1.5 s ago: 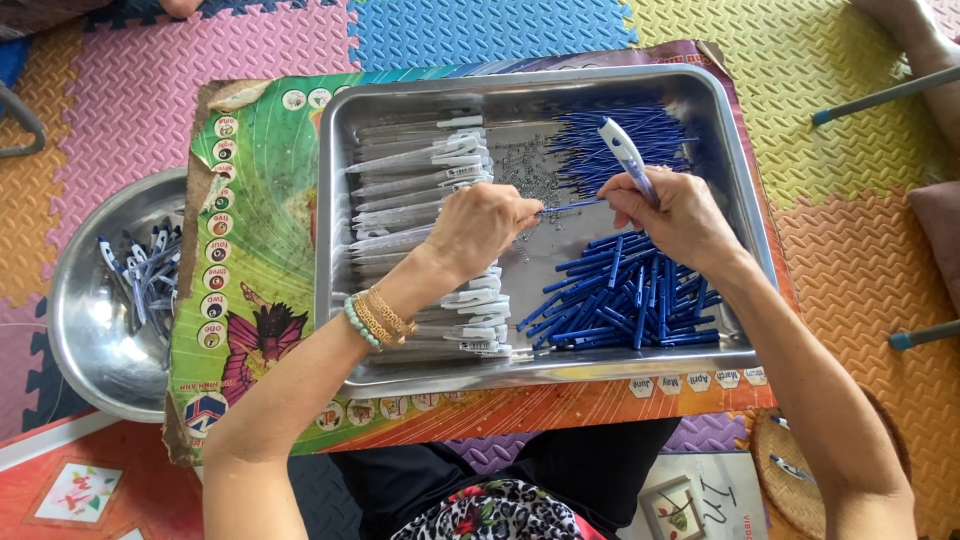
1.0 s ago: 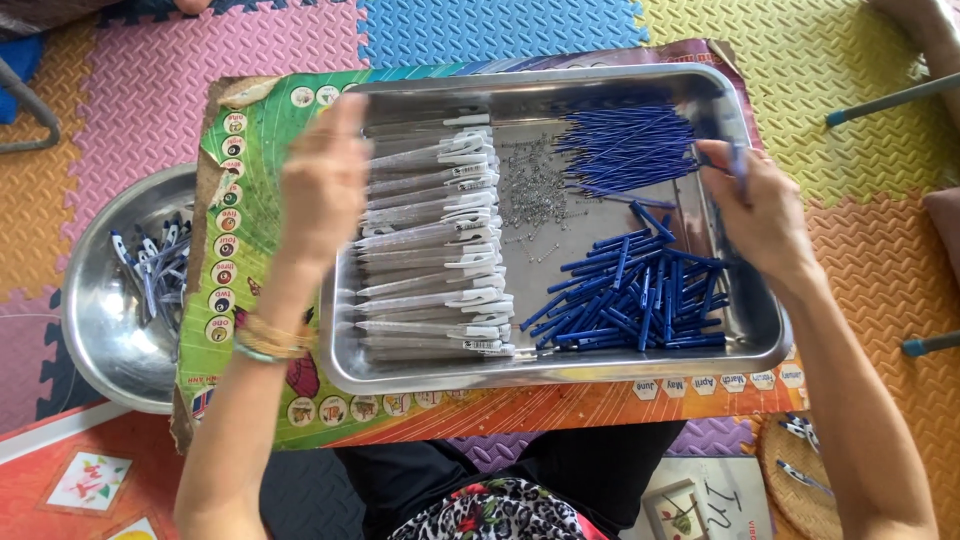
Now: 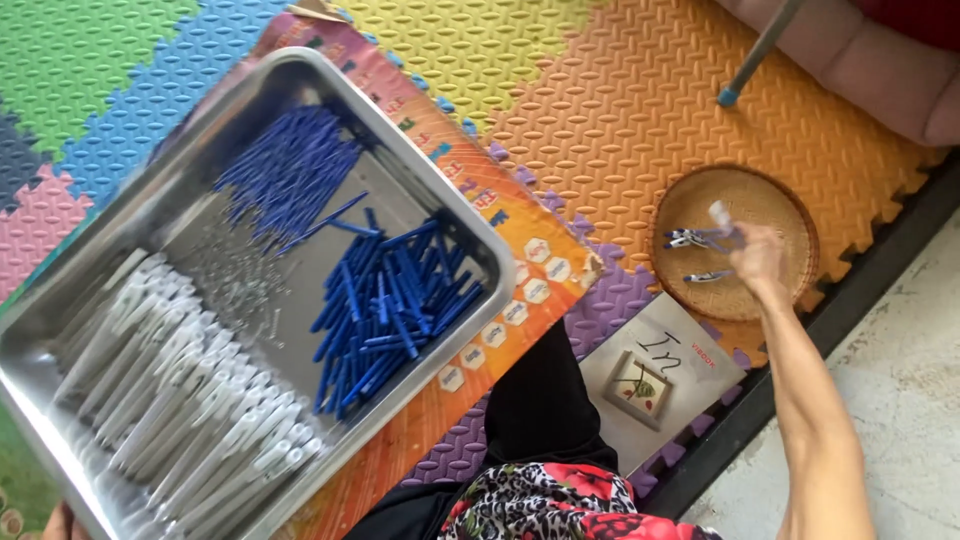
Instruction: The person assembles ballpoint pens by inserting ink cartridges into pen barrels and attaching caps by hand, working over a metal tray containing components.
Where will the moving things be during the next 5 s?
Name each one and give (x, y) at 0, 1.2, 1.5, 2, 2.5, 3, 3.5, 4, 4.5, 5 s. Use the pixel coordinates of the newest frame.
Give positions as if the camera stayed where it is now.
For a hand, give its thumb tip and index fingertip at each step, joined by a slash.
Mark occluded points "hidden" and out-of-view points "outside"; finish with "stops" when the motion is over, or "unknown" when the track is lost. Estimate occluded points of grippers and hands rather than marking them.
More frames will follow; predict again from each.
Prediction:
white and blue ballpoint pen: (726, 225) hidden hidden (134, 423) (233, 313) (279, 350) (309, 363) (325, 341) (332, 338) (336, 433)
bunch of white and blue pens: (696, 252) (428, 299) (191, 341) (23, 443) hidden hidden hidden hidden hidden hidden
clear pen with white clip: hidden hidden hidden hidden (122, 411) (28, 486) (212, 393) (236, 380) (242, 377) (252, 371)
left hand: (113, 455)/(104, 440) outside (236, 525)/(94, 373) (62, 480)/(37, 454) (127, 447)/(134, 435) (29, 484)/(1, 429) (225, 400)/(212, 341) (246, 390)/(239, 331) (250, 388)/(248, 332) (262, 373)/(258, 325)

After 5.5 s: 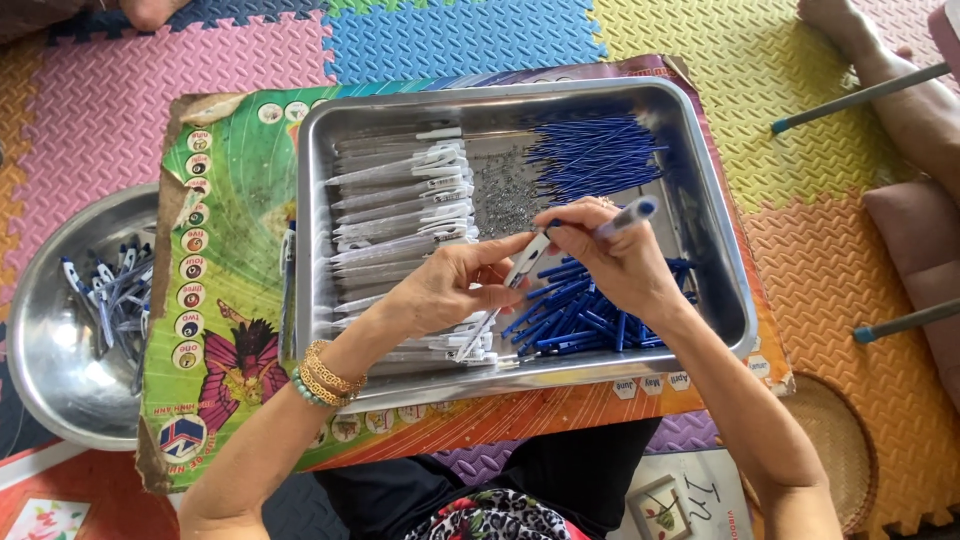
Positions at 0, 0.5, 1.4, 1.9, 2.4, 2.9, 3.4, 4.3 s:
white and blue ballpoint pen: (618, 224) (715, 128) (585, 160) (611, 168) (646, 141) (639, 138) (650, 141) (579, 197)
clear pen with white clip: (502, 293) (505, 315) (477, 206) (401, 129) (399, 142) hidden hidden hidden
clear pen with white clip: hidden hidden hidden hidden hidden hidden (264, 291) (487, 221)
left hand: (515, 299)/(531, 235) (517, 319)/(545, 248) (481, 201)/(511, 210) (430, 152)/(444, 152) (404, 150)/(420, 132) (290, 186)/(282, 152) (273, 247)/(271, 243) (497, 228)/(498, 185)
right hand: (560, 233)/(542, 220) (661, 160)/(639, 174) (560, 203)/(550, 206) (622, 173)/(614, 162) (647, 157)/(650, 166) (637, 152)/(640, 147) (633, 156)/(644, 179) (540, 236)/(521, 258)

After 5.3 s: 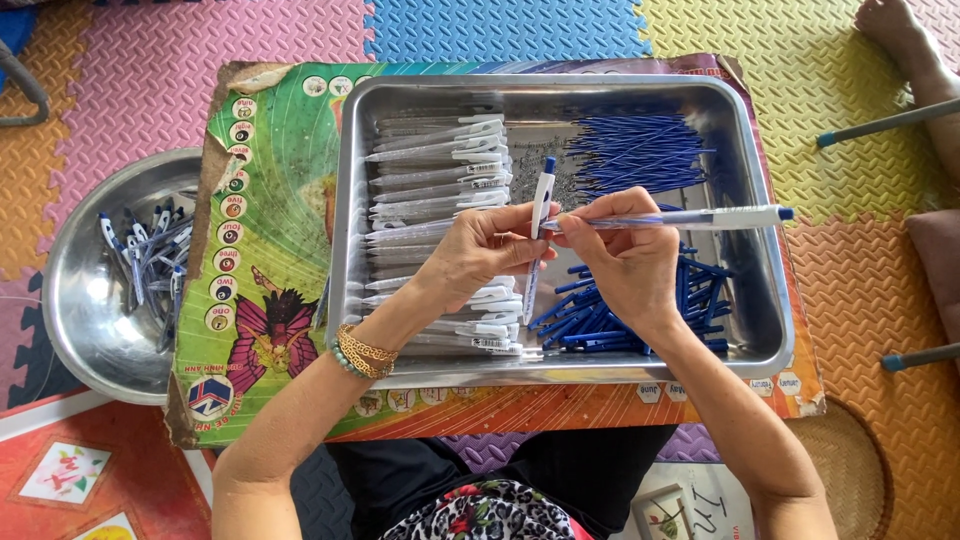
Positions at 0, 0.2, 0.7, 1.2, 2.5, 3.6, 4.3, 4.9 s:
white and blue ballpoint pen: (675, 219) (675, 227) (684, 276) (680, 151) (637, 180) (717, 139) (661, 219) (650, 265)
clear pen with white clip: (537, 240) (539, 239) (534, 252) (540, 294) (528, 185) (544, 197) (442, 110) hidden
left hand: (549, 248)/(555, 204) (549, 247)/(554, 203) (549, 255)/(554, 216) (552, 302)/(574, 245) (554, 195)/(560, 200) (543, 195)/(565, 191) (436, 98)/(456, 83) (317, 260)/(317, 222)
right hand: (557, 222)/(573, 218) (553, 223)/(570, 220) (569, 227)/(569, 244) (630, 180)/(620, 203) (608, 218)/(590, 213) (697, 164)/(694, 167) (673, 229)/(659, 212) (663, 270)/(647, 260)

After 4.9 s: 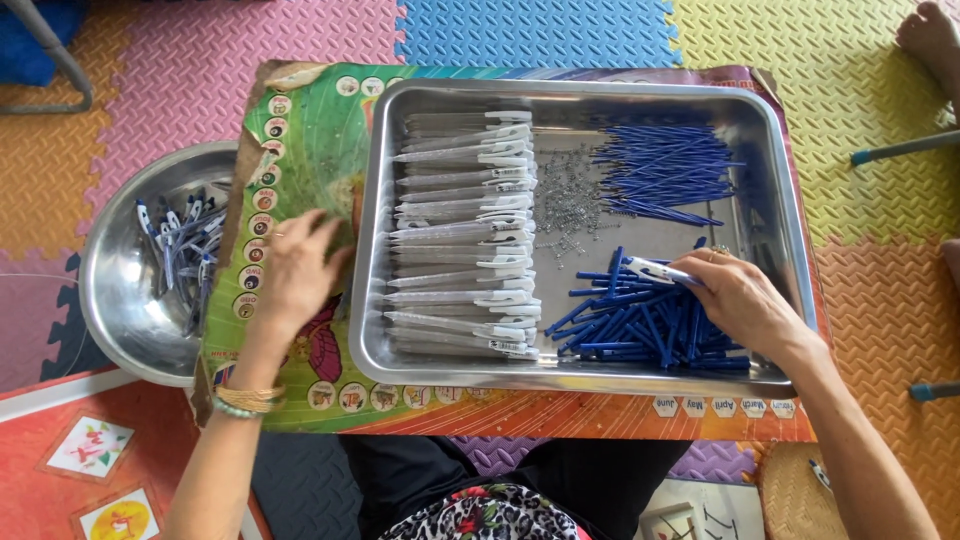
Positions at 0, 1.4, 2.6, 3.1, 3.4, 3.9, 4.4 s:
white and blue ballpoint pen: (670, 274) (742, 248) (615, 333) (676, 326) (702, 339) (658, 223) (838, 193)
clear pen with white clip: hidden (537, 239) (560, 258) (564, 276) (559, 272) (547, 312) (532, 334)
left hand: (339, 254)/(340, 216) (542, 248)/(557, 210) (571, 256)/(577, 222) (575, 272)/(585, 227) (570, 273)/(582, 217) (552, 318)/(583, 268) (550, 336)/(589, 265)
right hand: (684, 281)/(668, 269) (623, 251)/(623, 237) (573, 262)/(565, 265) (606, 268)/(597, 268) (634, 272)/(613, 273) (617, 228)/(608, 254) (778, 195)/(751, 217)

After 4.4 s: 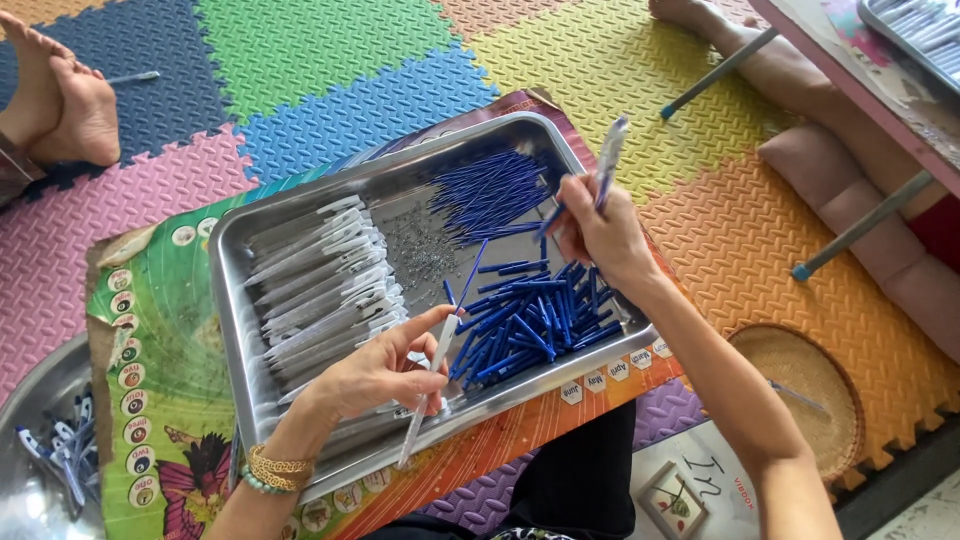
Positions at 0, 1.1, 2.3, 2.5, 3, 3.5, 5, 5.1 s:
white and blue ballpoint pen: (606, 168) (549, 191) (528, 171) (531, 174) (490, 233) (477, 273) (526, 248) (508, 236)
clear pen with white clip: (429, 387) (405, 282) hidden hidden hidden hidden hidden hidden
clear pen with white clip: (227, 443) (227, 443) (227, 443) (220, 421) (196, 347) (405, 263) (439, 313) (441, 323)
thin blue ink refill: (471, 276) (500, 231) hidden hidden hidden hidden hidden hidden
left hand: (443, 382)/(456, 303) (410, 281)/(422, 269) (232, 365)/(220, 332) (243, 379)/(240, 362) (171, 331)/(155, 286) (417, 273)/(409, 230) (444, 311)/(449, 268) (448, 323)/(457, 275)
right hand: (567, 186)/(559, 210) (525, 188)/(519, 208) (512, 175)/(506, 169) (515, 178)/(509, 175) (464, 244)/(452, 251) (443, 288)/(449, 317) (473, 238)/(462, 241) (467, 238)/(449, 230)

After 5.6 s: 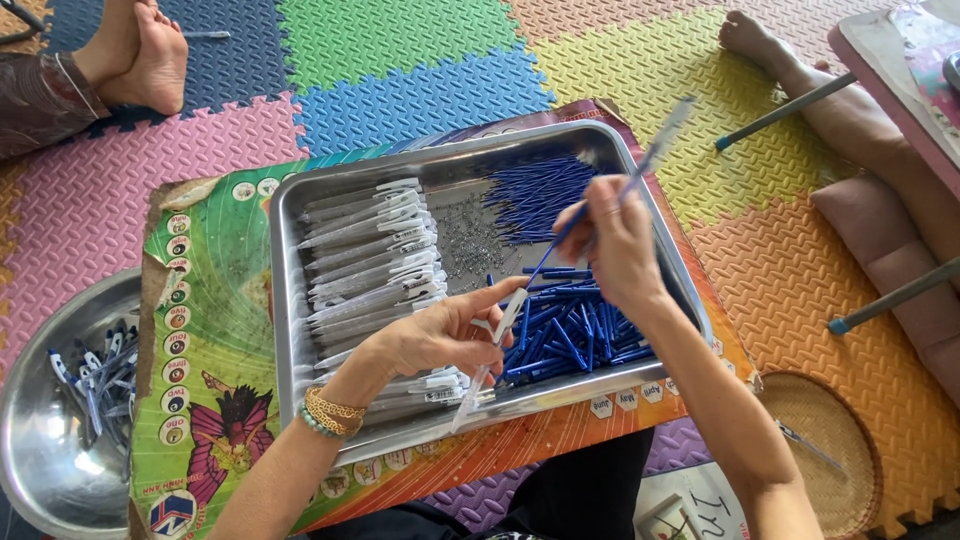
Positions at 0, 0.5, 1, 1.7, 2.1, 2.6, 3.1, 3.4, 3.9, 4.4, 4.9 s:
white and blue ballpoint pen: (648, 156) (589, 258) (624, 165) (602, 153) (645, 143) (626, 159) (613, 168) (613, 175) (612, 194) (553, 288) (544, 293)
clear pen with white clip: (489, 360) (474, 355) (456, 303) (464, 232) (410, 210) (358, 192) hidden hidden hidden hidden hidden
thin blue ink refill: (535, 272) (525, 271) (534, 239) (543, 197) hidden hidden hidden hidden hidden hidden hidden
left hand: (497, 359)/(522, 278) (486, 350)/(516, 273) (462, 312)/(488, 254) (485, 235)/(493, 231) (445, 209)/(441, 186) (377, 185)/(383, 150) (278, 335)/(277, 280) (308, 380)/(306, 324) (168, 430)/(141, 389) (129, 466)/(113, 454) (211, 378)/(178, 415)
right hand: (604, 183)/(594, 193) (582, 286)/(577, 284) (585, 194)/(573, 199) (570, 177)/(557, 181) (616, 168)/(619, 146) (601, 184)/(595, 174) (590, 195)/(581, 193) (589, 202)/(582, 198) (589, 211)/(584, 206) (517, 287)/(512, 283) (506, 281)/(502, 277)

